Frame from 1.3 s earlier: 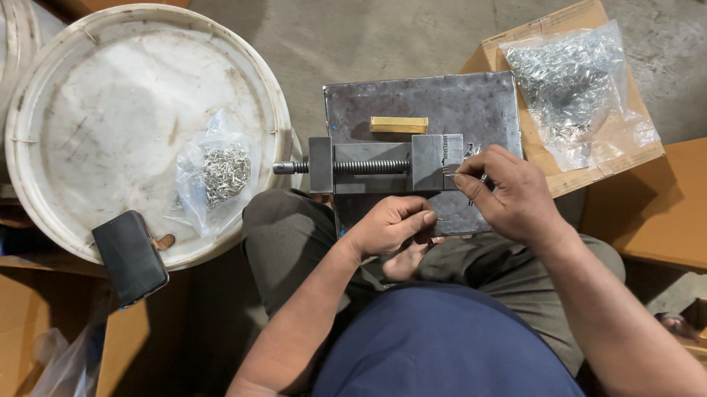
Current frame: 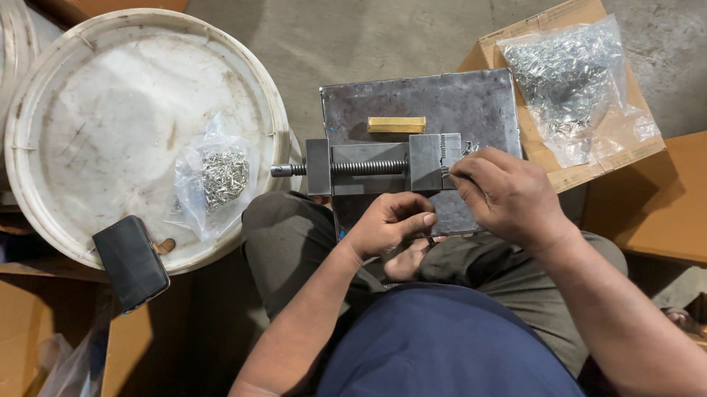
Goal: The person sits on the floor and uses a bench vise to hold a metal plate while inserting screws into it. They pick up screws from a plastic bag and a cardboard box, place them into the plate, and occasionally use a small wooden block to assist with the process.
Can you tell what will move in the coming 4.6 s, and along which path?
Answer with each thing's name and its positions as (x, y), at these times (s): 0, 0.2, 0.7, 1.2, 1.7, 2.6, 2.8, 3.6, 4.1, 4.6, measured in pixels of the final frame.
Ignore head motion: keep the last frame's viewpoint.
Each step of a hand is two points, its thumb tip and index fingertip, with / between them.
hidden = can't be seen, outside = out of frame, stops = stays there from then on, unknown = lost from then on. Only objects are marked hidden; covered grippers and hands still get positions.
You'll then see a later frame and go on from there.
small silver screw: (446, 173) (445, 172) (476, 201) hidden hidden hidden hidden hidden hidden hidden
small silver screw: hidden hidden hidden hidden (455, 207) (448, 223) (444, 224) (450, 171) (445, 169) (443, 170)
left hand: (431, 219)/(435, 219) (432, 219)/(435, 219) (432, 225)/(431, 224) (434, 228)/(431, 225) (454, 218)/(454, 206) (452, 228)/(445, 229) (447, 230)/(440, 235) (418, 213)/(422, 221) (418, 212)/(422, 220) (423, 220)/(427, 224)
right hand: (454, 178)/(457, 172) (454, 179)/(455, 172) (489, 208)/(490, 198) (471, 205)/(478, 199) (468, 207)/(461, 212) (457, 227)/(450, 221) (456, 225)/(448, 220) (464, 170)/(468, 166) (453, 173)/(454, 168) (442, 220)/(443, 209)

